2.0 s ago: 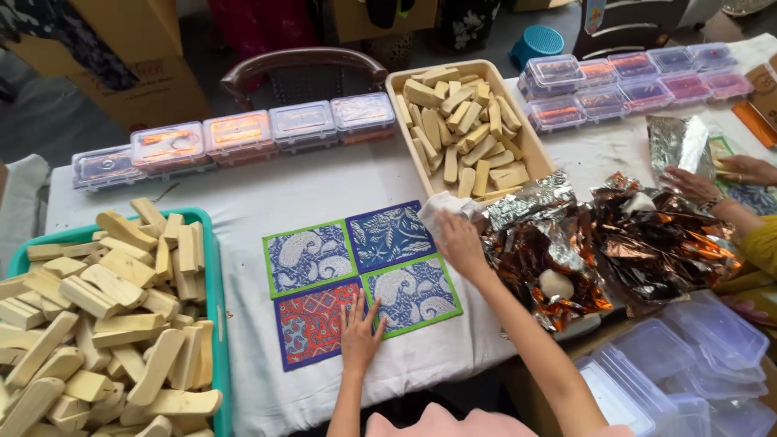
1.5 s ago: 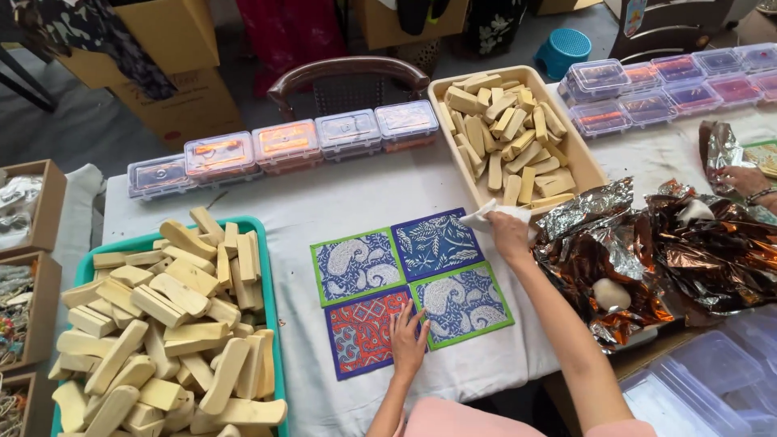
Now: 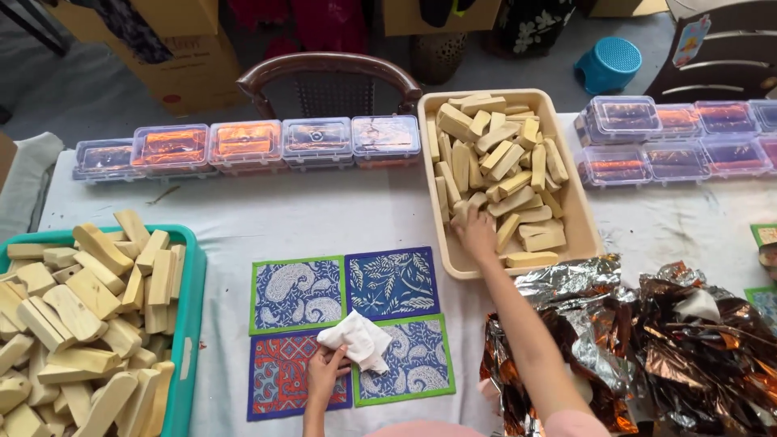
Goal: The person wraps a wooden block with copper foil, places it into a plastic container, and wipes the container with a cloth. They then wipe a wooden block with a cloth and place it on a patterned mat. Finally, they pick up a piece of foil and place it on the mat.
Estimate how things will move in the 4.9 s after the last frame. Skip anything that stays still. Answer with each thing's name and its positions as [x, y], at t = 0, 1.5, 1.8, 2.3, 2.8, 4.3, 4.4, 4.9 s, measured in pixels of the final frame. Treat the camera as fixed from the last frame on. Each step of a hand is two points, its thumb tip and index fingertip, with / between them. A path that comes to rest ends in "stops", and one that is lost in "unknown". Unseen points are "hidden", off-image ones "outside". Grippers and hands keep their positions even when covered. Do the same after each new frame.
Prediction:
white cloth: [357, 339] [293, 359] [293, 362] [340, 363] [362, 309] [369, 305] [372, 312] [375, 314]
pale wooden block: hidden hidden [352, 328] [365, 324] hidden hidden hidden [369, 337]
left hand: [344, 346]/[343, 342] [273, 365]/[278, 355] [273, 366]/[280, 359] [326, 356]/[332, 350] [323, 338]/[310, 313] [314, 371]/[305, 350] [314, 373]/[306, 352] [370, 379]/[339, 341]
right hand: [455, 227]/[477, 201] [340, 373]/[323, 346] [335, 335]/[341, 302] [345, 355]/[347, 343] [392, 313]/[399, 305] [346, 325]/[346, 298] [347, 323]/[345, 299] [388, 309]/[367, 310]

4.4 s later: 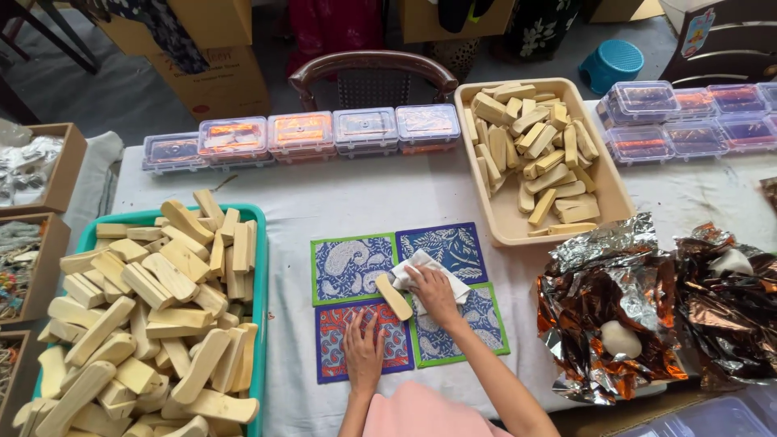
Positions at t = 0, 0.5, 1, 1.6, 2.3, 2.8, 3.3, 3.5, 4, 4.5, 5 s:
white cloth: [430, 277] [433, 278] [413, 307] [450, 286] [408, 311] [436, 297] [412, 309] [417, 311] [445, 290] [412, 307] [425, 298]
pale wooden block: hidden [435, 294] [400, 287] [443, 322] [408, 281] [428, 311] [407, 280] [404, 285] [445, 318] [406, 280] [407, 301]
left hand: [383, 332]/[374, 313] [445, 326]/[417, 290] [418, 315]/[382, 279] [444, 344]/[442, 332] [418, 316]/[375, 285] [407, 311]/[411, 308] [419, 317]/[389, 287] [418, 313]/[377, 278] [444, 336]/[438, 313] [421, 319]/[381, 286] [399, 299]/[395, 284]
right hand: [409, 287]/[406, 263] [447, 271]/[427, 274] [418, 289]/[405, 287] [463, 278]/[446, 279] [423, 292]/[411, 287] [453, 282]/[441, 281] [427, 291]/[413, 285] [428, 291]/[415, 289] [457, 285]/[443, 282] [422, 291]/[412, 284] [431, 288]/[419, 291]

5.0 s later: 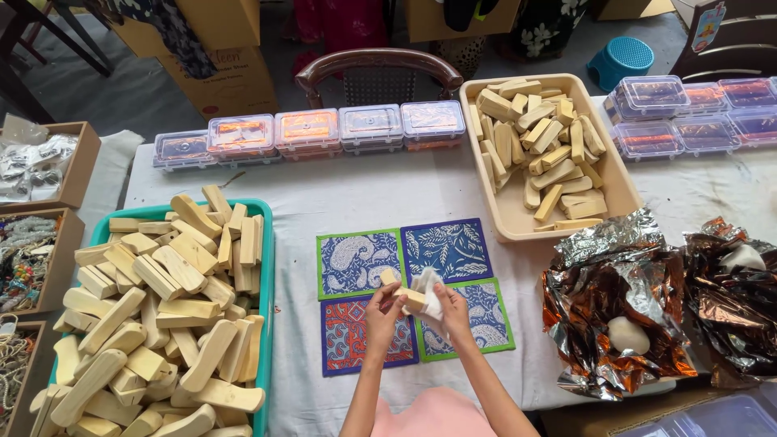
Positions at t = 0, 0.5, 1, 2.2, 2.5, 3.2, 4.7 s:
white cloth: [430, 295] [450, 275] [420, 306] [426, 311] [439, 290] [414, 306] [428, 306]
pale wooden block: [412, 297] [448, 312] [411, 274] [401, 296] [422, 303] [400, 283] [410, 294]
left hand: [404, 295]/[400, 280] [442, 330]/[439, 315] [422, 309]/[385, 281] [413, 316]/[376, 282] [421, 312]/[403, 311] [422, 316]/[385, 289] [432, 322]/[391, 275]
right hand: [436, 285]/[424, 288] [465, 278]/[457, 273] [427, 292]/[420, 284] [428, 293]/[420, 293] [457, 281]/[445, 276] [423, 292]/[414, 289] [431, 293]/[423, 293]

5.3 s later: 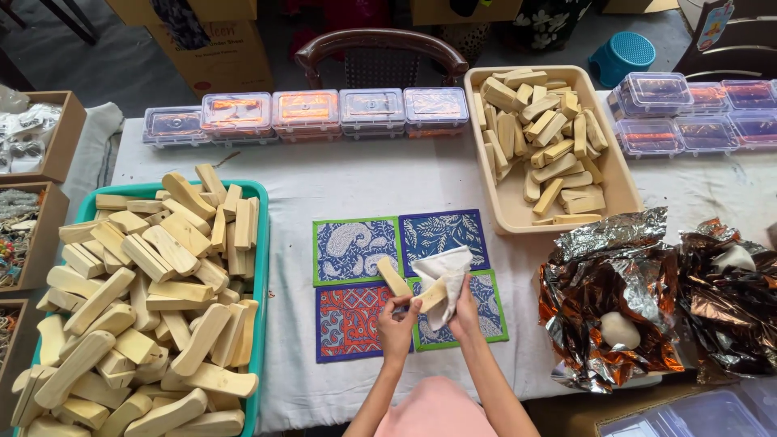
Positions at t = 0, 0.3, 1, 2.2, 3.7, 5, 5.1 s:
white cloth: [443, 279] [446, 272] [434, 266] [431, 276] [433, 275] [428, 279] [416, 289]
pale wooden block: [395, 278] [395, 278] [395, 278] [438, 307] [442, 295] [432, 307] [419, 269]
pale wooden block: [431, 296] [446, 303] [425, 251] [419, 257] stops
left hand: [418, 301]/[411, 298] [444, 318]/[439, 308] [387, 296]/[378, 287] [440, 323]/[437, 298] [443, 326]/[420, 290] [433, 318]/[405, 282] [425, 312]/[396, 278]
right hand: [470, 275]/[449, 270] [463, 274]/[447, 272] [435, 284]/[440, 262] [448, 273]/[432, 271] [451, 281]/[435, 279] [440, 278]/[426, 273] [430, 281]/[418, 277]

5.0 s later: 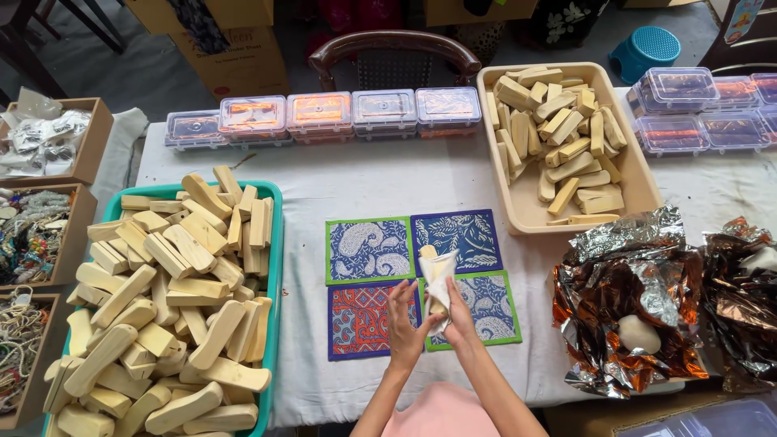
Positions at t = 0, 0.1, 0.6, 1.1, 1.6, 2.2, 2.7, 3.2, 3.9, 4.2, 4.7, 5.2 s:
white cloth: [438, 279] [426, 289] [451, 295] [439, 299] [444, 288] [444, 275] [426, 296] [422, 302] [417, 267] [426, 280] [441, 278] [442, 266]
pale wooden block: [437, 306] [424, 269] [434, 293] [437, 272] [430, 298] [443, 304] [409, 278] [401, 275] [393, 280] stops
pale wooden block: [427, 254] [427, 254] [427, 254] [427, 254] [427, 254] [427, 254] [427, 254] [427, 254] [428, 274] [428, 282] [429, 295] [426, 297]
left hand: [442, 318]/[414, 282] [434, 312]/[405, 278] [411, 286]/[417, 275] [448, 310]/[407, 273] [411, 292]/[416, 285] [449, 319]/[414, 280] [430, 311]/[403, 279] [399, 290]/[395, 279] [401, 304]/[393, 286] [409, 303]/[401, 286] [424, 299]/[411, 282] [421, 300]/[409, 295]
right hand: [450, 279]/[437, 274] [440, 282]/[428, 278] [463, 279]/[450, 280] [452, 285]/[434, 281] [452, 283]/[444, 283] [456, 282]/[437, 280] [434, 288]/[424, 285] [428, 287]/[420, 280] [426, 285]/[417, 265] [442, 284]/[438, 266] [459, 283]/[447, 279] [455, 274]/[444, 269]

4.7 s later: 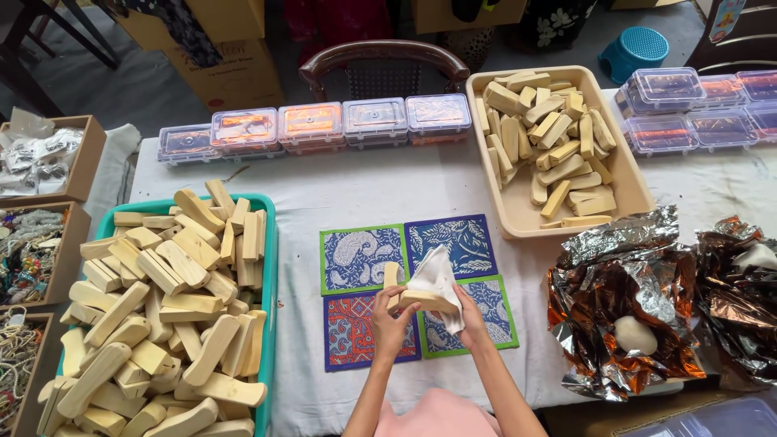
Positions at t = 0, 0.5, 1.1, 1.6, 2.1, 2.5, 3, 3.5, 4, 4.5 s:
white cloth: [437, 282] [437, 270] [414, 288] [436, 282] [437, 271] [419, 285] [417, 281] [473, 280] [433, 270] [435, 272]
pale wooden block: [391, 279] [391, 279] [391, 279] [391, 279] [391, 279] [391, 279] [389, 286] [388, 283] [443, 300] [441, 303]
pale wooden block: [424, 300] [421, 302] [409, 263] [421, 296] [439, 310] [407, 271] [410, 272] stops
left hand: [420, 303]/[407, 287] [416, 304]/[405, 300] [422, 314]/[389, 288] [404, 294]/[401, 279] [450, 332]/[414, 292] [422, 316]/[383, 290] [399, 315]/[386, 300] [399, 300]/[383, 282] [447, 323]/[428, 296] [451, 329]/[415, 286]
right hand: [455, 286]/[443, 282] [450, 277]/[439, 272] [424, 290]/[415, 281] [446, 287]/[439, 284] [453, 282]/[436, 281] [427, 293]/[421, 285] [433, 300]/[428, 279] [489, 286]/[468, 277] [465, 285]/[443, 278] [459, 281]/[437, 278]

